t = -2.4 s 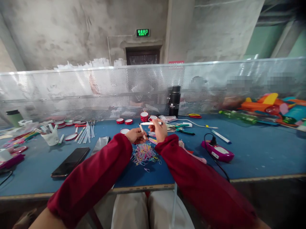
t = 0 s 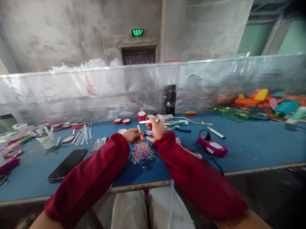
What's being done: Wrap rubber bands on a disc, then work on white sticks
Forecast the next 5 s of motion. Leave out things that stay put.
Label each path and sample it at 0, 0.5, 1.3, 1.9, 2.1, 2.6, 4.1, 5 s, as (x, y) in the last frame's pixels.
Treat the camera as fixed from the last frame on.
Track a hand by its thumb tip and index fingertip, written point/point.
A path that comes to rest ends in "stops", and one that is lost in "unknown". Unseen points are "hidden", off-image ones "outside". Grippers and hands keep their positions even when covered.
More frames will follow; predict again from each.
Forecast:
short white stick: (140, 130) (139, 130) (139, 129) (140, 130) (140, 130) (136, 125) (134, 124) (130, 124)
white marker: (148, 122) (147, 121) (148, 122) (148, 121) (148, 121) (151, 119) (146, 133) (143, 121)
left hand: (144, 133)/(143, 134) (142, 133)/(143, 134) (144, 133)/(142, 134) (143, 134)/(144, 135) (143, 134)/(144, 135) (139, 128)/(140, 129) (135, 128)/(136, 126) (139, 124)/(137, 126)
right hand: (151, 117)/(149, 122) (151, 117)/(149, 122) (151, 118)/(150, 122) (151, 117)/(150, 122) (151, 117)/(150, 122) (154, 115)/(151, 119) (146, 135)/(144, 131) (140, 127)/(140, 122)

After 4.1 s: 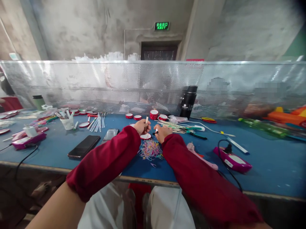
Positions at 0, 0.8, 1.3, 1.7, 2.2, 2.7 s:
short white stick: (147, 121) (143, 120) (136, 116) stops
white marker: (157, 132) (157, 120) (162, 120) (158, 121) stops
left hand: (148, 125)/(149, 124) (153, 122)/(150, 123) (143, 113)/(141, 119) (143, 115)/(143, 119) (146, 114)/(146, 117) (147, 114)/(146, 118)
right hand: (156, 134)/(155, 129) (153, 125)/(154, 120) (165, 117)/(161, 117) (160, 119)/(158, 120) (156, 121)/(156, 120) (156, 120)/(156, 120)

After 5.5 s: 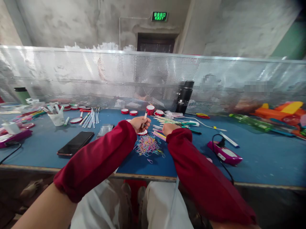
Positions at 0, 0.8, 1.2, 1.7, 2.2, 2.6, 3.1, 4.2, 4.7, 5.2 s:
short white stick: (145, 117) (144, 116) (139, 115) (137, 113) (138, 113) (142, 116) (143, 116) (138, 111) (137, 111) (133, 108)
pink marker: (160, 136) (160, 136) (153, 121) (155, 116) (160, 115) (167, 118) (160, 136) stops
yellow marker: (161, 134) (161, 134) (161, 134) (161, 134) (161, 134) (161, 134) (163, 134) (153, 128) (155, 126) (159, 116)
left hand: (147, 119)/(149, 121) (145, 119)/(148, 120) (148, 118)/(147, 117) (144, 115)/(142, 117) (146, 113)/(146, 117) (148, 118)/(150, 121) (148, 118)/(150, 121) (147, 111)/(145, 117) (148, 110)/(146, 116) (141, 106)/(142, 111)

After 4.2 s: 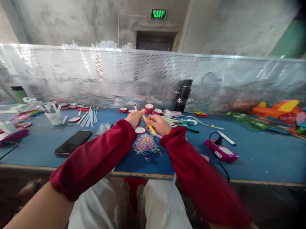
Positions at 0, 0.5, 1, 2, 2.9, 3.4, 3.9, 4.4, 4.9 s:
short white stick: (136, 109) (135, 110) (131, 106) (138, 113) (145, 120) stops
yellow marker: (150, 126) (151, 124) (155, 114) hidden (162, 117) (157, 119) stops
left hand: (145, 109)/(142, 115) (146, 108)/(144, 115) (139, 105)/(140, 110) (142, 117)/(143, 117) (152, 124)/(150, 126) (152, 126)/(149, 126) stops
right hand: (144, 120)/(146, 123) (143, 119)/(146, 121) (147, 114)/(149, 117) unknown

